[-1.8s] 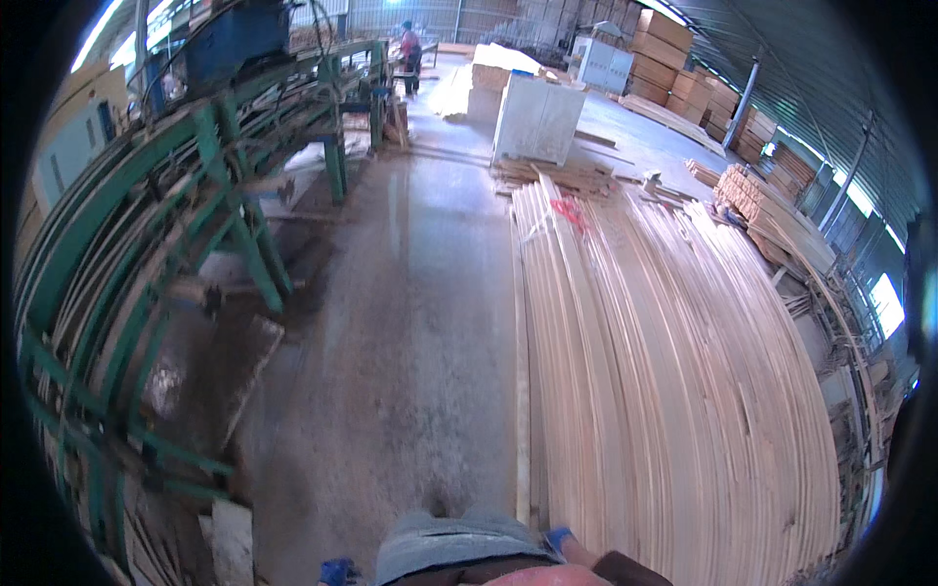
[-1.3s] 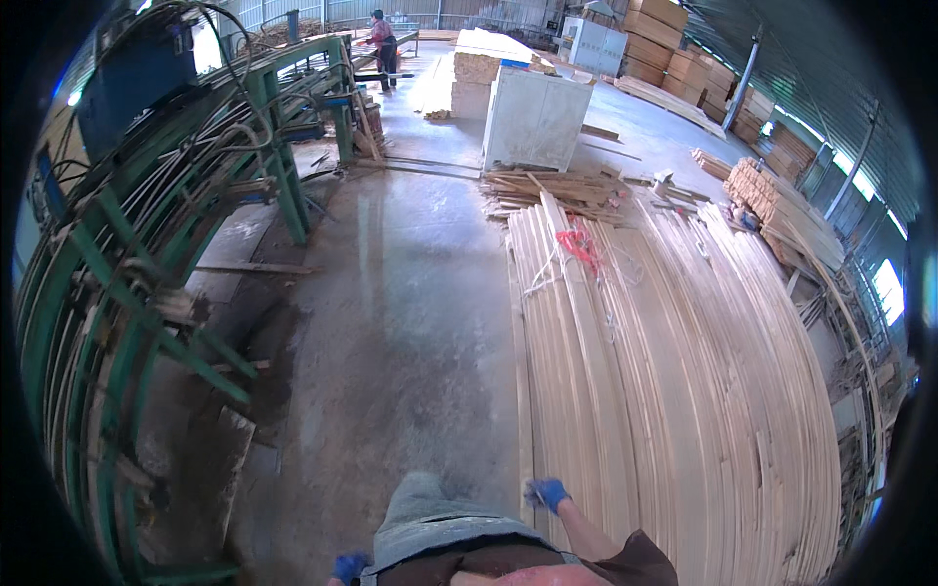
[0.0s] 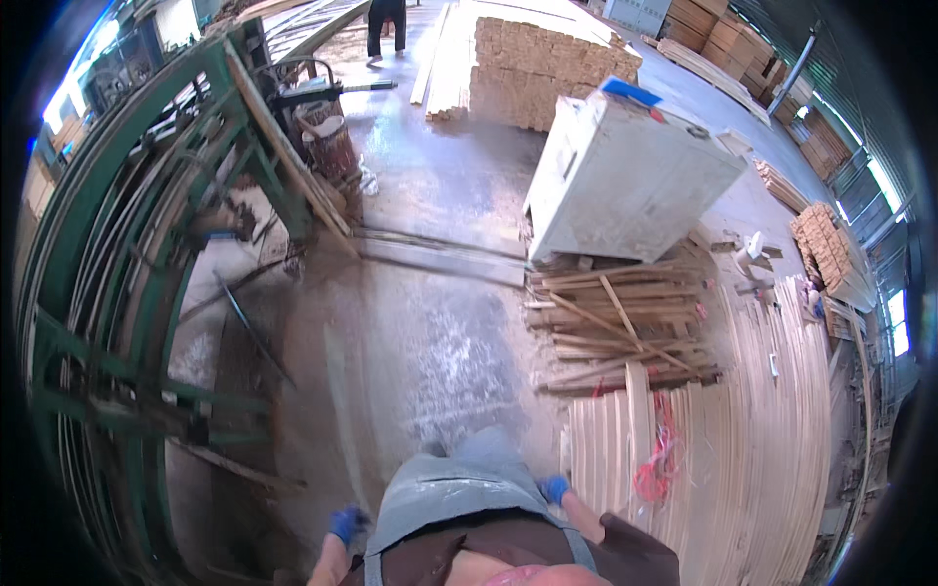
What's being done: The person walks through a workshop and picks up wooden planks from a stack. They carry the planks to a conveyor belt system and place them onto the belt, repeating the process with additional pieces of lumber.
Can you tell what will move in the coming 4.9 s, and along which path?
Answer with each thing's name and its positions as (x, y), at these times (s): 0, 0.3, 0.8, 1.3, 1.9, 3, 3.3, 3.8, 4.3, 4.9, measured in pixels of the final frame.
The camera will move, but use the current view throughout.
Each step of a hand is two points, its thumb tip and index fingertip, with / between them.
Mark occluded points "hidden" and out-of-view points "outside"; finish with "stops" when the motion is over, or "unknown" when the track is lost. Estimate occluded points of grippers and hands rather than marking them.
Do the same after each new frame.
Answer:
long wooden plank: hidden hidden hidden hidden hidden (430, 34) (414, 24) (397, 22) (401, 15) (384, 10)
left hand: (352, 499)/(361, 502) (355, 302)/(362, 306) (395, 143)/(397, 150) (400, 61)/(398, 63) (414, 76)/(410, 78) (422, 53)/(423, 59) (392, 41)/(393, 46) (347, 53)/(341, 59) (351, 52)/(345, 55) (341, 56)/(335, 59)
right hand: (537, 489)/(537, 487) (539, 374)/(540, 377) (505, 167)/(505, 172) (476, 114)/(476, 117) (450, 96)/(460, 99) (416, 59)/(423, 65) (406, 50)/(406, 56) (394, 35)/(391, 44) (397, 25)/(388, 29) (380, 18)/(372, 22)

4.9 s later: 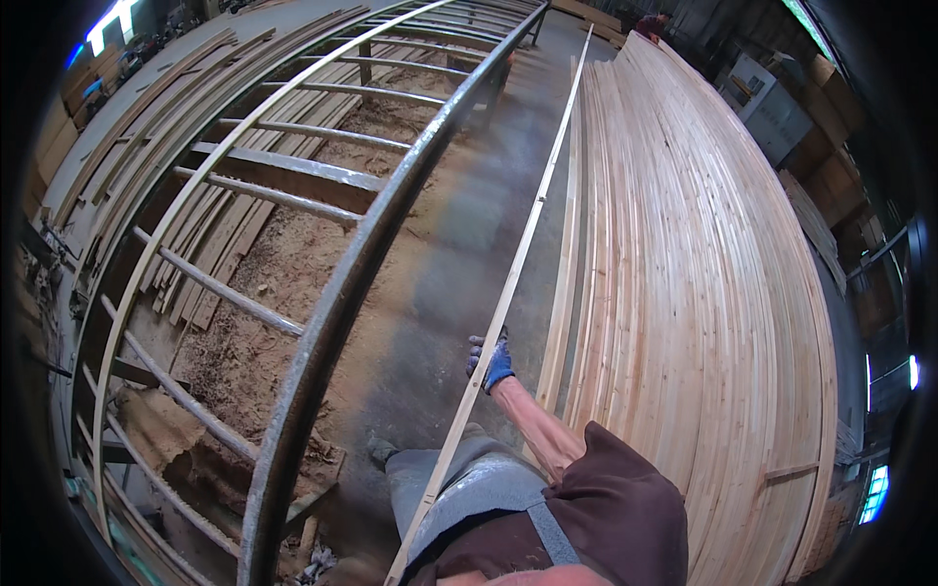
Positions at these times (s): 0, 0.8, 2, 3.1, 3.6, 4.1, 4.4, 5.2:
long wooden plank: (525, 242) (353, 170) (231, 392) (376, 226) (376, 226) (376, 226) (320, 189) (370, 151)
putty knife: hidden hidden hidden outside outside (230, 521) (309, 295) (407, 146)
left hand: outside (245, 560)/(227, 554) (215, 449)/(217, 452) outside outside (270, 532)/(271, 526) (281, 360)/(248, 333) (293, 293)/(288, 281)
right hand: (506, 324)/(472, 339) (322, 269)/(324, 276) (269, 388)/(272, 395) outside outside (277, 542)/(242, 521) (334, 334)/(332, 320) (417, 155)/(421, 158)

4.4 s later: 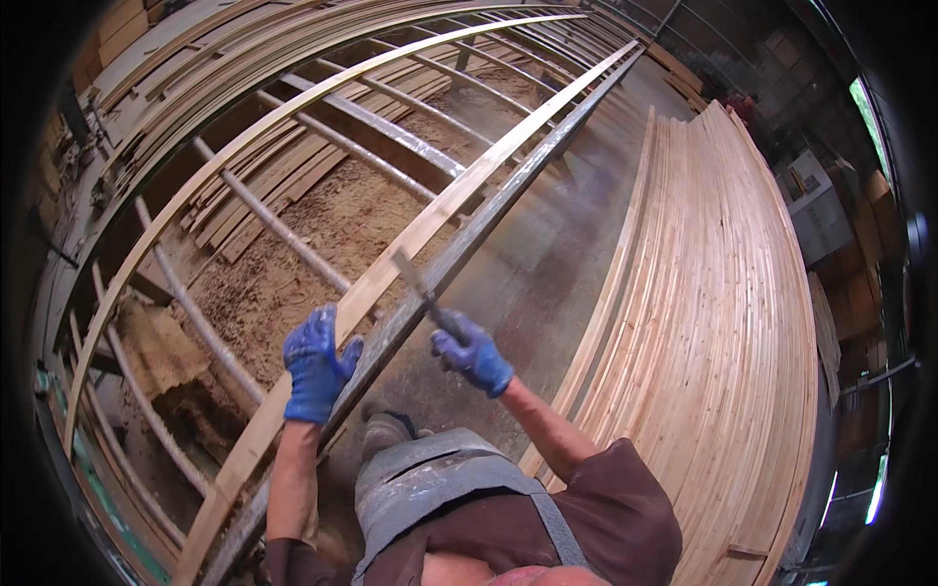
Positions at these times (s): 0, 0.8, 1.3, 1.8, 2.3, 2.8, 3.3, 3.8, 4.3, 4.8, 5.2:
long wooden plank: (462, 188) (477, 182) (483, 182) (478, 177) (477, 167) (466, 168) (469, 172) (472, 168) (432, 250) (259, 381) (259, 381)
putty knife: (421, 289) (521, 165) (518, 161) (527, 162) (515, 158) (504, 158) (505, 156) (503, 144) (404, 181) outside outside
left hand: (365, 343)/(336, 306) (386, 275)/(374, 259) (389, 277)/(377, 256) (384, 269)/(384, 256) (374, 261)/(382, 258) (367, 245)/(377, 253) (368, 249)/(378, 255) (373, 250)/(379, 253) (427, 271)/(403, 260) (328, 553)/(332, 542) (305, 560)/(307, 552)
right hand: (440, 336)/(436, 319) (530, 177)/(531, 180) (524, 177)/(529, 176) (551, 172)/(544, 175) (530, 170)/(525, 173) (517, 167)/(510, 171) (517, 166)/(510, 171) (519, 156)/(509, 161) (440, 176)/(419, 195) (291, 572)/(289, 572) outside/(289, 585)

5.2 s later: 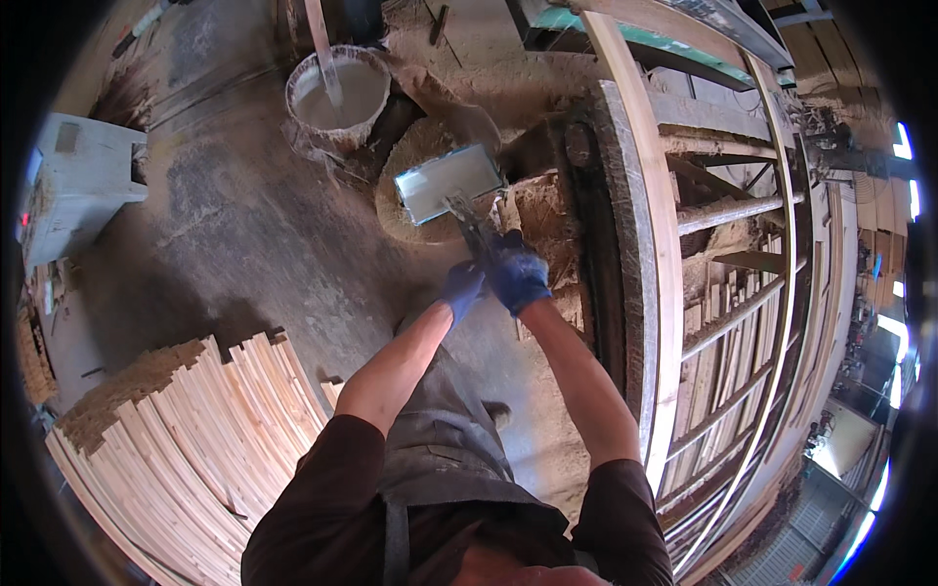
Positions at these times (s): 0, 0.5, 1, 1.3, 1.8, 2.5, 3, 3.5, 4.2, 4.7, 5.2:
long wooden plank: (667, 366) (667, 366) (632, 482) (632, 491) (644, 532) (637, 560) (651, 581) outside outside outside hidden
putty knife: (471, 229) (427, 209) hidden hidden hidden hidden hidden hidden hidden hidden hidden
left hand: (485, 265)/(486, 266) (437, 223)/(459, 244) (413, 134)/(417, 140) (431, 101)/(432, 91) (674, 312)/(703, 309) (661, 298)/(675, 289) (683, 381)/(683, 351) (685, 380)/(700, 368) (644, 308)/(649, 290) (564, 531)/(564, 529) (170, 471)/(174, 468)
right hand: (490, 255)/(493, 243) (452, 297)/(463, 260) (659, 367)/(681, 362) (673, 359)/(673, 364) (706, 384)/(688, 379) (645, 477)/(647, 483) (646, 509)/(666, 513) (647, 503)/(652, 506) (634, 486)/(638, 485) (462, 496)/(458, 490) (149, 383)/(155, 378)

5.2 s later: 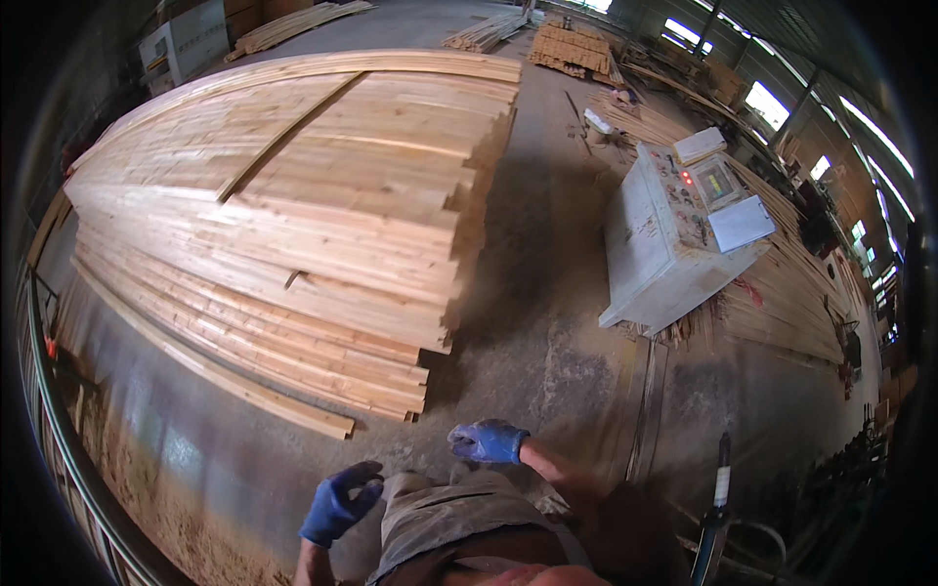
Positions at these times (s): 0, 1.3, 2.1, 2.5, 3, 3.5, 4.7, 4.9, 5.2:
bundle of wooden planks: (256, 73) (416, 50) (442, 32) (433, 41) (432, 38) (468, 14) (429, 57) (423, 57) (401, 57)
left hand: (376, 486)/(374, 470) (474, 67)/(469, 84) (476, 71)/(476, 77) (479, 67)/(479, 75) (476, 82)/(467, 89) (505, 25)/(504, 40) (479, 73)/(465, 89) (478, 71)/(469, 82) (484, 103)/(483, 109)
right hand: (452, 449)/(452, 440) (523, 66)/(524, 61) (510, 40)/(509, 38) (510, 68)/(502, 67) (505, 67)/(496, 74) (507, 34)/(496, 34) (479, 74)/(468, 73) (476, 86)/(465, 83) (474, 89)/(464, 88)

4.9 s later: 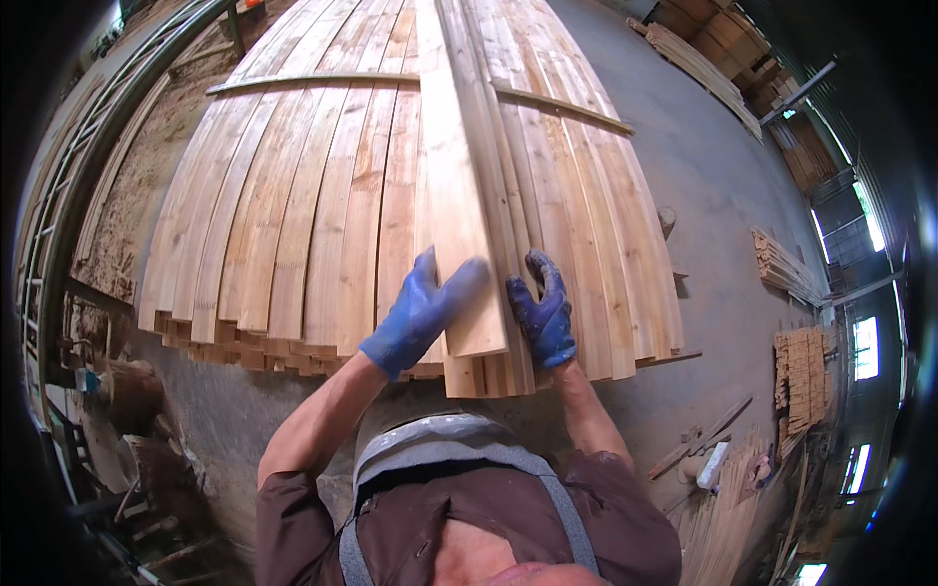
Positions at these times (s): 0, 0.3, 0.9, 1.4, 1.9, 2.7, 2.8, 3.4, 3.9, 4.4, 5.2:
bundle of wooden planks: (466, 132) (447, 97) (394, 118) (380, 115) (271, 103) (73, 163) (59, 175) (62, 197) (118, 190) (127, 141) (97, 135)
left hand: (469, 268)/(466, 264) (395, 321)/(407, 324) (370, 338)/(404, 349) (354, 327)/(408, 333) (249, 320)/(296, 331) (39, 308)/(77, 320) unknown
right hand: (513, 286)/(536, 261) (517, 286)/(537, 265) (446, 290)/(465, 270) (470, 301)/(468, 280) (350, 275)/(346, 274) (135, 263)/(142, 246) (118, 279)/(128, 245) (77, 298)/(80, 294) (100, 338)/(104, 348) (136, 204)/(136, 222) (69, 207)/(68, 211)

